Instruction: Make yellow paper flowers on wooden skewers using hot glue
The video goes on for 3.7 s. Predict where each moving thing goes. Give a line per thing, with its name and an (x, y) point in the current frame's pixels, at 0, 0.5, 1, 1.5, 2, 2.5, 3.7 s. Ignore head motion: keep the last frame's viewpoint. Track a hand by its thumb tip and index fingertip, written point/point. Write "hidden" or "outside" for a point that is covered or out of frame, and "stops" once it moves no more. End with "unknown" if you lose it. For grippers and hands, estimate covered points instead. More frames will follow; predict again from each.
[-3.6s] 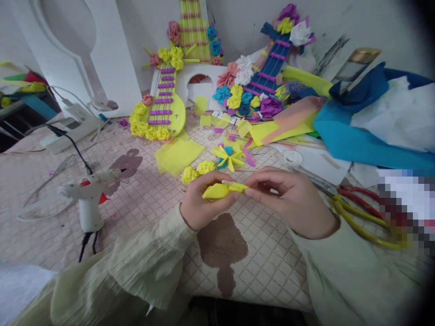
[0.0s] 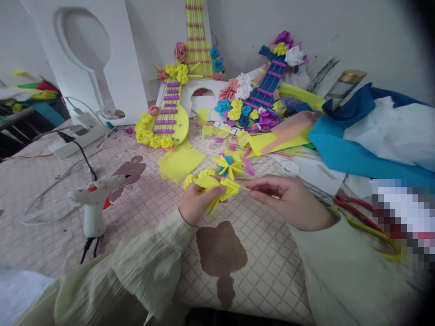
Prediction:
yellow folded paper flower: (219, 188) (218, 193) (211, 187) (231, 202) stops
thin wooden skewer: (241, 187) (237, 190) (252, 189) (271, 172) (289, 156) hidden hidden
left hand: (227, 188)/(222, 182) (229, 190)/(228, 186) (218, 179)/(217, 178) (243, 208)/(233, 192) (241, 207)/(232, 191) (244, 219)/(236, 206) (238, 207)/(236, 203)
right hand: (251, 193)/(246, 189) (248, 197)/(243, 195) (259, 194)/(256, 193) (245, 208)/(239, 199) (301, 162)/(299, 158) (245, 212)/(239, 196) (243, 203)/(242, 200)

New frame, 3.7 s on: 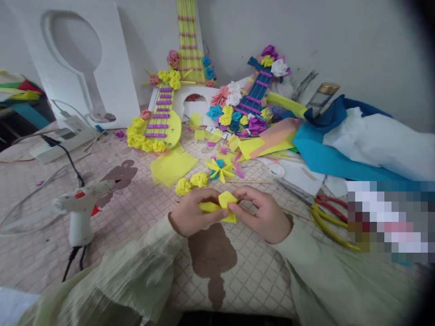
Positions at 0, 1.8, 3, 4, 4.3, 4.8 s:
thin wooden skewer: hidden hidden hidden hidden (247, 161) (224, 198)
right hand: (232, 205)/(232, 202) (366, 178)/(358, 169) outside/(434, 222) (263, 197)/(265, 198) (251, 168)/(247, 169) (238, 199)/(240, 203)

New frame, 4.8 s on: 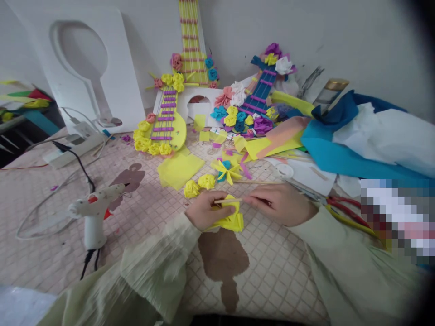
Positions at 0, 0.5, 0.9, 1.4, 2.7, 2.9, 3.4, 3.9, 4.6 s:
left hand: (236, 210)/(233, 211) (233, 198)/(227, 214) (234, 201)/(235, 205) (235, 201)/(233, 209) (233, 207)/(237, 191) (233, 209)/(238, 193) (236, 209)/(234, 202) (234, 211)/(234, 209) (236, 207)/(235, 207)
right hand: (247, 201)/(249, 205) (245, 202)/(246, 202) (245, 202)/(246, 201) (245, 201)/(244, 201) (239, 205)/(237, 207) (238, 207)/(238, 209) (240, 206)/(239, 201) (240, 205)/(243, 209) (240, 204)/(241, 202)

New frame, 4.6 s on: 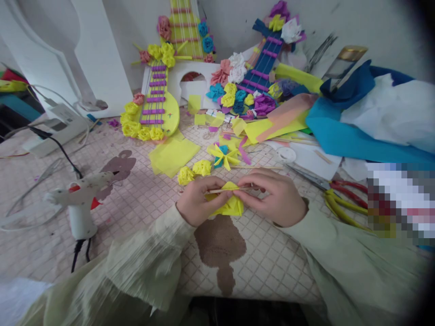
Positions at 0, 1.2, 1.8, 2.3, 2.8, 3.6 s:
yellow folded paper flower: (228, 201) (226, 198) (225, 198) (224, 192) stops
left hand: (233, 194)/(231, 194) (228, 193)/(229, 191) (228, 187)/(226, 192) (228, 195)/(227, 186) (229, 195)/(225, 183) (227, 189)/(223, 176)

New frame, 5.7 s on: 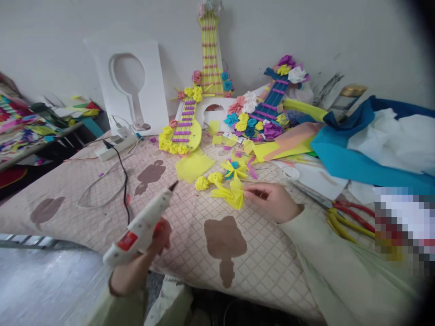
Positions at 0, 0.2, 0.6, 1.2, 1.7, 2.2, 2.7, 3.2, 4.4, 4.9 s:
white hot glue gun: (139, 231) (168, 232) (221, 235) (221, 232) (223, 234) (227, 239) (228, 238) (229, 238) (202, 239) (125, 196)

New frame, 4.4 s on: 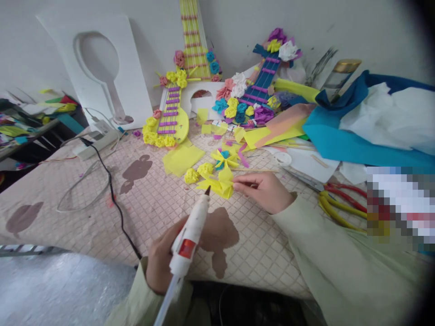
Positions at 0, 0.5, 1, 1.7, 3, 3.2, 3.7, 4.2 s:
white hot glue gun: (190, 235) (107, 196) stops
left hand: (193, 239)/(188, 219) (121, 200)/(113, 212) (102, 239)/(96, 242) (238, 191)/(234, 184) (231, 188)/(229, 187) (231, 186)/(228, 183) (229, 186)/(226, 180) (229, 185)/(227, 180)

